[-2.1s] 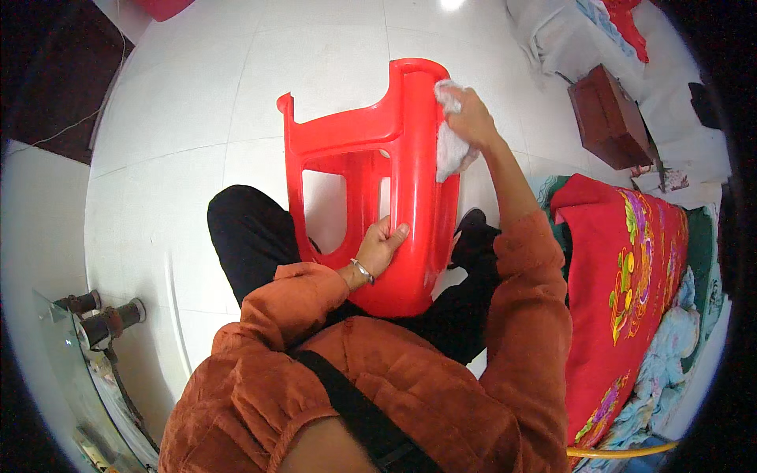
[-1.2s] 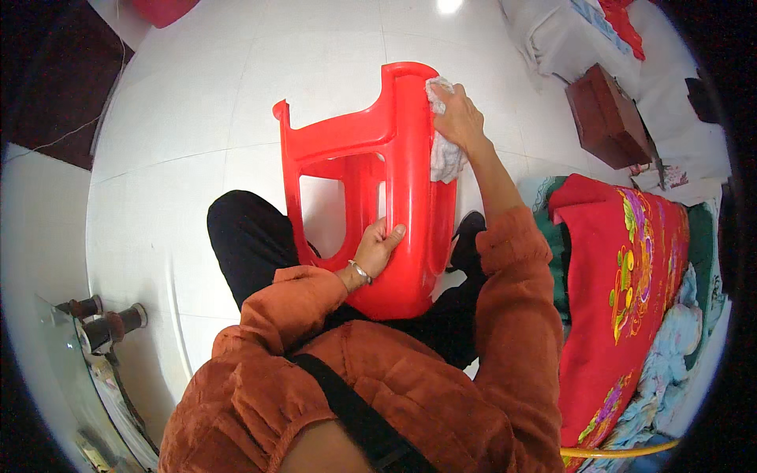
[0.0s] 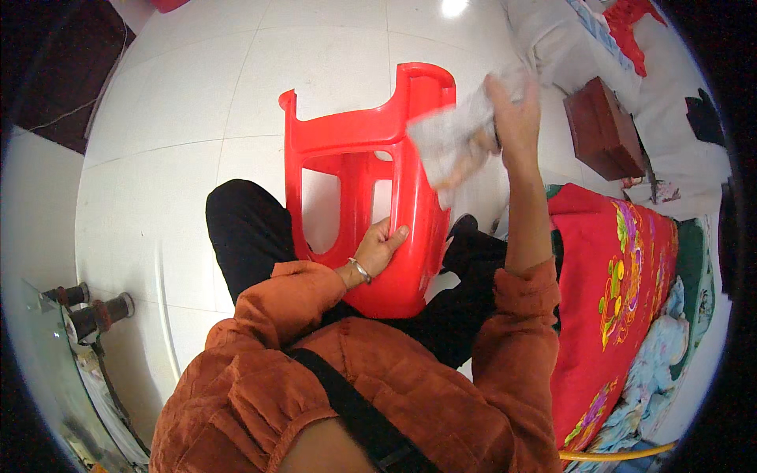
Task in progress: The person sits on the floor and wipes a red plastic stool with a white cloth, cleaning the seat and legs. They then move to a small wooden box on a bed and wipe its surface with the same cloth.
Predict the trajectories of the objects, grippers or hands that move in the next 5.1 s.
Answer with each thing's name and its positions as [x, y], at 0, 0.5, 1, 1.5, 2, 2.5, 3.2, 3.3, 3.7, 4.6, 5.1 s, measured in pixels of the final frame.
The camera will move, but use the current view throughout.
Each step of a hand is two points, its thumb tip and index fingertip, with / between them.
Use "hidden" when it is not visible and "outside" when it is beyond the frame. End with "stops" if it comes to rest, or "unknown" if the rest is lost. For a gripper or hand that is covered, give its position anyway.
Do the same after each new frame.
red plastic stool: [374, 192] [375, 192] [375, 192] [373, 190] [377, 191] [374, 189] [374, 194] [375, 196] [380, 196] [385, 178] [375, 178]
white cloth: [464, 128] [421, 110] [428, 184] [443, 96] [450, 198] [430, 93] [425, 127] [425, 152] [409, 280] [420, 214] [407, 185]
left hand: [407, 228]/[414, 226] [408, 226]/[415, 225] [406, 228]/[410, 229] [404, 224]/[410, 222] [406, 223]/[413, 225] [401, 216]/[413, 226] [374, 205]/[412, 219] [372, 204]/[414, 221] [365, 202]/[418, 231] [365, 188]/[374, 218] [343, 177]/[360, 190]
right hand: [474, 85]/[498, 70] [414, 97]/[419, 70] [426, 165]/[424, 146] [447, 102]/[444, 91] [440, 204]/[450, 175] [418, 112]/[421, 92] [417, 160]/[415, 139] [415, 185]/[414, 163] [394, 301]/[391, 292] [413, 213]/[424, 196] [401, 171]/[411, 161]

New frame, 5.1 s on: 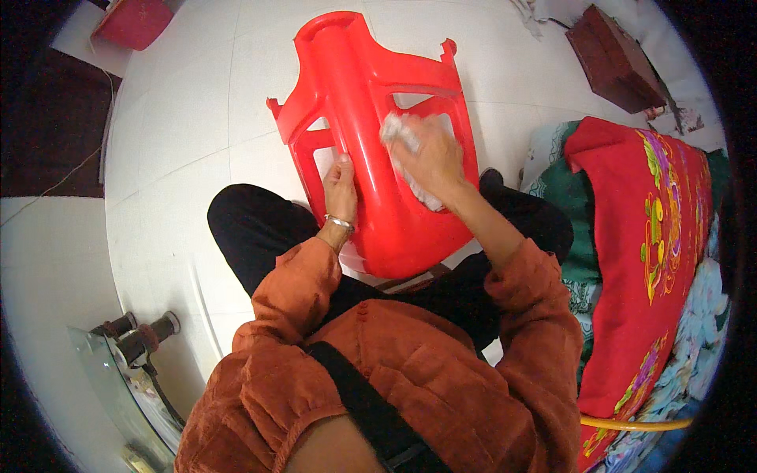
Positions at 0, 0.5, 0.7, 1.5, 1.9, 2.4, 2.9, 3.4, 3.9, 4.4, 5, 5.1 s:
white cloth: [406, 148] [418, 109] [447, 128] [400, 93] [417, 110] [445, 118] [407, 94] [409, 109] [421, 107] [380, 91] [430, 119] [440, 113]
left hand: [342, 154]/[363, 164] [341, 151]/[362, 151] [340, 155]/[360, 152] [337, 151]/[357, 152] [338, 150]/[359, 150] [332, 155]/[353, 154] [333, 156]/[354, 154] [333, 154]/[354, 152] [328, 159]/[350, 157] [326, 156]/[350, 155] [322, 161]/[344, 159] [318, 161]/[340, 158]
right hand: [394, 135]/[405, 122] [410, 90]/[425, 86] [441, 89]/[456, 93] [389, 92]/[407, 87] [414, 92]/[427, 92] [455, 94]/[465, 100] [395, 88]/[401, 85] [409, 87]/[421, 89] [420, 84]/[428, 85] [370, 90]/[385, 90] [433, 87]/[447, 90] [436, 88]/[450, 90]

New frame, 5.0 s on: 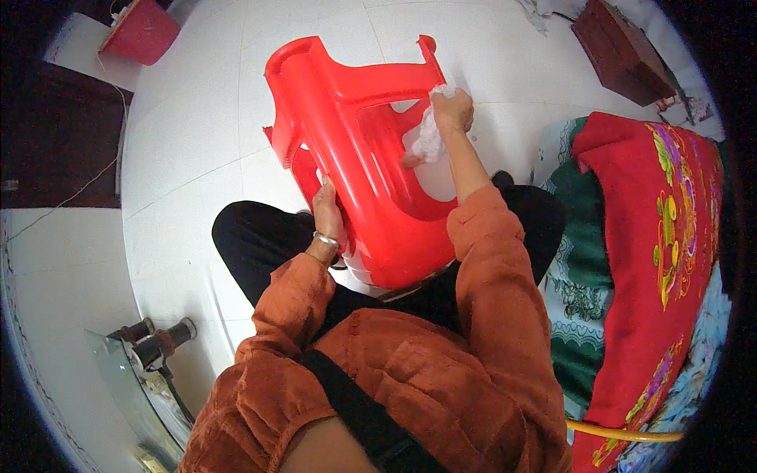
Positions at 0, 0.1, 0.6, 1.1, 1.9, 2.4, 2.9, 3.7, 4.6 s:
red plastic stool: [370, 157] [372, 156] [368, 163] [355, 165] [366, 177] [361, 178] stops
white cloth: [431, 125] [441, 118] [506, 91] [413, 107] [402, 60] [400, 64] [391, 49] [416, 71] [430, 82]
left hand: [322, 174]/[344, 170] [318, 175]/[341, 170] [335, 169]/[294, 159] [356, 137]/[324, 89] [359, 137]/[352, 98] [352, 141]/[341, 104] [354, 144]/[343, 105] [349, 147]/[335, 107] [351, 144]/[334, 106]
right hand: [431, 92]/[446, 94] [435, 93]/[449, 94] [501, 49]/[509, 46] [410, 127]/[409, 112] [398, 68]/[401, 57] [398, 51]/[408, 48] [371, 46]/[386, 35] [413, 55]/[417, 46] [428, 36]/[440, 32]

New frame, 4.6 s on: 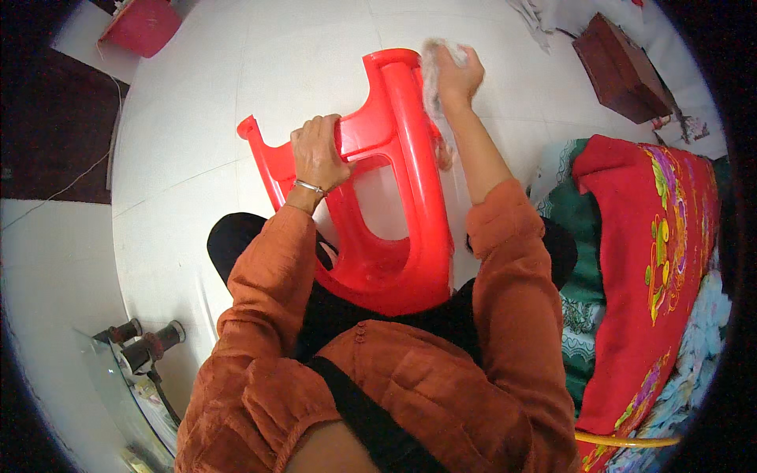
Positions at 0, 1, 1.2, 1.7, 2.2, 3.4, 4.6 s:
white cloth: [436, 97] [435, 115] [443, 148] [407, 97] [425, 186] [467, 197] [345, 98]
left hand: [353, 156]/[339, 117] [353, 156]/[345, 117] [351, 152]/[344, 117] [353, 151]/[345, 115] [358, 152]/[353, 116] [365, 171]/[390, 163] [336, 198]/[356, 194]
right hand: [438, 50]/[450, 47] [432, 99]/[433, 86] [443, 150]/[443, 135] [397, 84]/[392, 68] [426, 209]/[418, 179] [485, 182]/[504, 148] [350, 102]/[347, 81]

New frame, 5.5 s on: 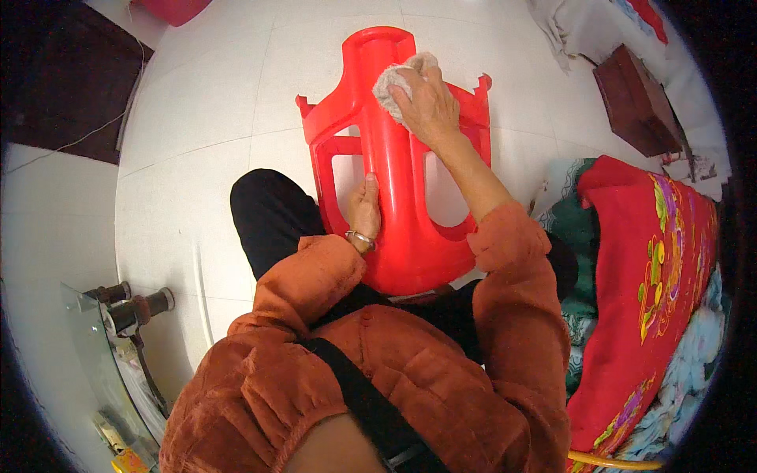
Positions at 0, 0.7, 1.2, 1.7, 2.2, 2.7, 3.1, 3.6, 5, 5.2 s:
white cloth: [400, 83] [392, 49] [429, 77] [440, 78] [431, 67] [444, 67] [432, 67] [432, 72] [497, 166] [451, 122]
left hand: [368, 172]/[386, 185] [365, 177]/[384, 186] [374, 178]/[385, 195] [374, 179]/[382, 202] [381, 183]/[386, 205] [380, 183]/[386, 205] [382, 183]/[384, 206] [380, 184]/[383, 208] [355, 182]/[363, 207] [353, 177]/[365, 200]
right hand: [402, 91]/[409, 76] [379, 45]/[401, 25] [409, 48]/[419, 31] [417, 41]/[432, 29] [416, 52]/[425, 33] [429, 41]/[448, 31] [428, 49]/[442, 37] [383, 69]/[384, 57] [505, 142]/[516, 146] [453, 121]/[468, 112]

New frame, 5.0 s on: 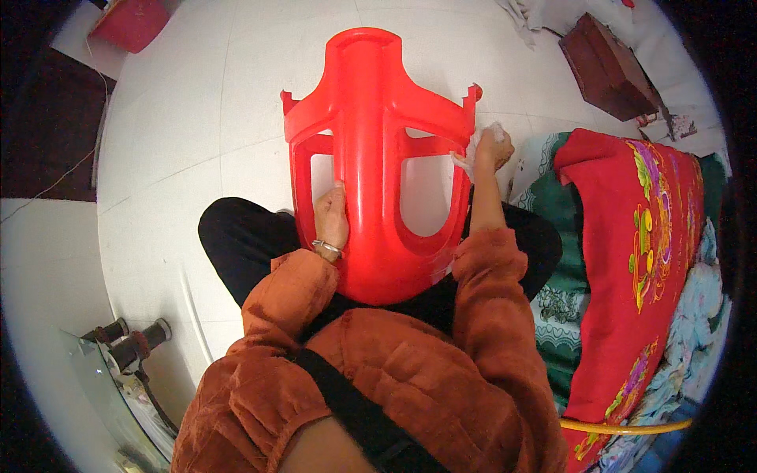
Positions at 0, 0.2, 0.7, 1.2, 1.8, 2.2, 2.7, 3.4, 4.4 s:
red plastic stool: [378, 168] [375, 166] [375, 165] [371, 164] [373, 165] [375, 160] [357, 162] [356, 173] [356, 178]
white cloth: [478, 149] [428, 111] [430, 126] [477, 117] [462, 107] [454, 110] [419, 106] [422, 93] [401, 72]
left hand: [335, 181]/[346, 206] [333, 178]/[347, 199] [331, 176]/[347, 197] [320, 177]/[337, 191] [316, 177]/[333, 176] [314, 180]/[338, 177] [337, 126]/[323, 99] [359, 88]/[343, 106] [367, 98]/[351, 114]
right hand: [484, 124]/[495, 127] [430, 110]/[445, 99] [427, 136]/[436, 123] [493, 79]/[502, 80] [468, 103]/[471, 104] [460, 99]/[458, 97] [422, 103]/[429, 95] [414, 85]/[424, 72] [404, 83]/[396, 67]

